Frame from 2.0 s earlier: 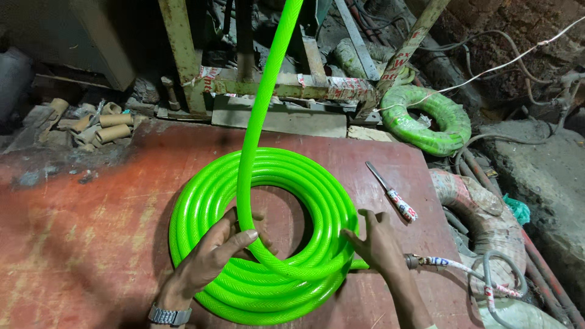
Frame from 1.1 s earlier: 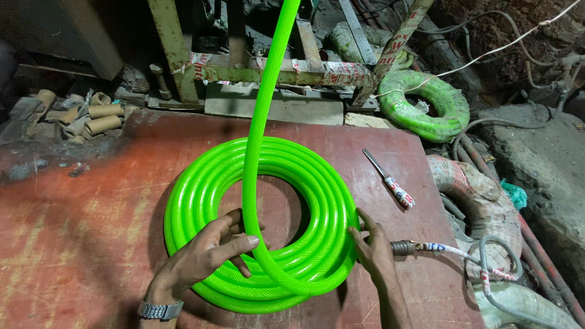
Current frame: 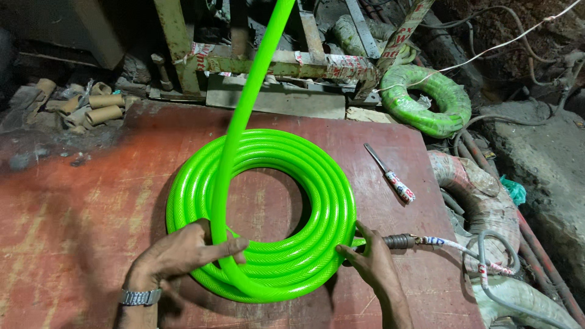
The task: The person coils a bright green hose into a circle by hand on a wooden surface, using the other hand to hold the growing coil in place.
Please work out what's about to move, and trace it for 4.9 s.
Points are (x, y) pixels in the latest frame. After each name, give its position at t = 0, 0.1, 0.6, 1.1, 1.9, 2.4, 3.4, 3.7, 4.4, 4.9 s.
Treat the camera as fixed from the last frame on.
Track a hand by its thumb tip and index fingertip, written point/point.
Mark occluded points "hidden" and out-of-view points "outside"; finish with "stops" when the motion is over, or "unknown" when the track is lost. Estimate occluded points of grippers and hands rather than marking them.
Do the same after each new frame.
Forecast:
bright green hose: (261, 151) (261, 150) (263, 151) (260, 151) (257, 153) (253, 152) (246, 153) (246, 152) stops
left hand: (246, 244)/(227, 264) (239, 227)/(232, 231) (193, 187)/(199, 171) (185, 194)/(196, 191) (172, 210)/(174, 222) (173, 208)/(162, 213) (168, 210)/(161, 180) (168, 210)/(164, 179) (172, 198)/(172, 179) (170, 197)/(168, 178)
right hand: (337, 246)/(356, 220) (337, 250)/(356, 219) (335, 254)/(354, 221) (336, 253)/(355, 221) (296, 287)/(296, 277) (277, 300)/(280, 289) (242, 301)/(237, 280) (243, 303)/(238, 281) (250, 91)/(253, 76) (273, 2)/outside

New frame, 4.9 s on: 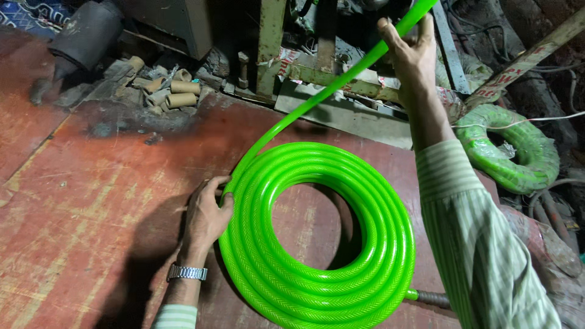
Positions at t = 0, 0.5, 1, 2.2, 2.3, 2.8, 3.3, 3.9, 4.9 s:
bright green hose: (314, 164) (314, 166) (314, 166) (315, 162) (315, 162) (315, 162) (318, 163) (325, 164) (332, 169)
left hand: (227, 195)/(229, 176) (228, 195)/(236, 173) (227, 193)/(236, 173) (230, 190)/(238, 173) (228, 190)/(237, 172) (229, 194)/(238, 175) (228, 199)/(236, 181) (228, 219)/(225, 196) (224, 238)/(213, 216)
right hand: (384, 21)/(413, 15) (470, 84)/(473, 82) (437, 116)/(440, 110) (418, 163)/(422, 154) (416, 168)/(419, 159) (407, 181)/(410, 172) (403, 192)/(406, 180) (405, 202)/(409, 190) (430, 235)/(431, 222)

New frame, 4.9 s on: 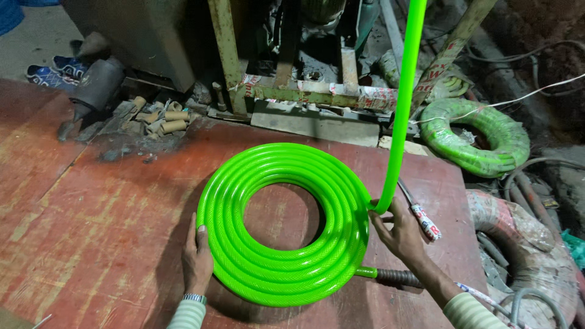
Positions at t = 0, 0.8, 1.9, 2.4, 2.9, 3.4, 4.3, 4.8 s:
left hand: (200, 228)/(193, 213) (206, 237)/(194, 222) (320, 157)/(328, 151) (308, 172)/(317, 169) (299, 189)/(309, 190) (295, 203)/(303, 212) (277, 211)/(285, 230) (269, 222)/(274, 226)
right hand: (371, 212)/(373, 201) (373, 213)/(372, 177) (330, 243)/(335, 229) (376, 243)/(355, 210) (317, 251)/(311, 242) (331, 255)/(332, 257) (358, 236)/(366, 212) (357, 238)/(368, 212)

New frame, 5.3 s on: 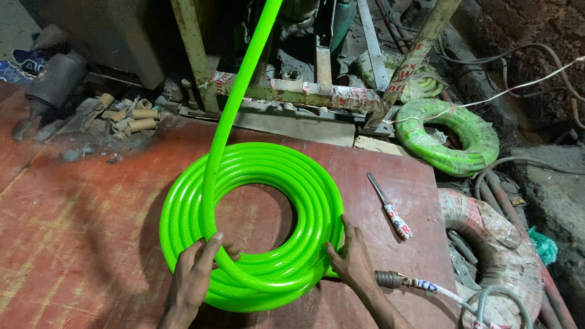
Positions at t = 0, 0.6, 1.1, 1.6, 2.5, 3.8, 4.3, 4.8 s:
left hand: (217, 234)/(232, 245) (207, 238)/(212, 240) (197, 246)/(202, 243) (196, 257)/(201, 256) (172, 230)/(164, 224) (167, 220)/(163, 184) (166, 218)/(168, 191) (168, 213)/(170, 192)
right hand: (328, 244)/(345, 216) (329, 244)/(346, 217) (330, 244)/(347, 218) (329, 246)/(346, 219) (300, 311)/(279, 297) unknown

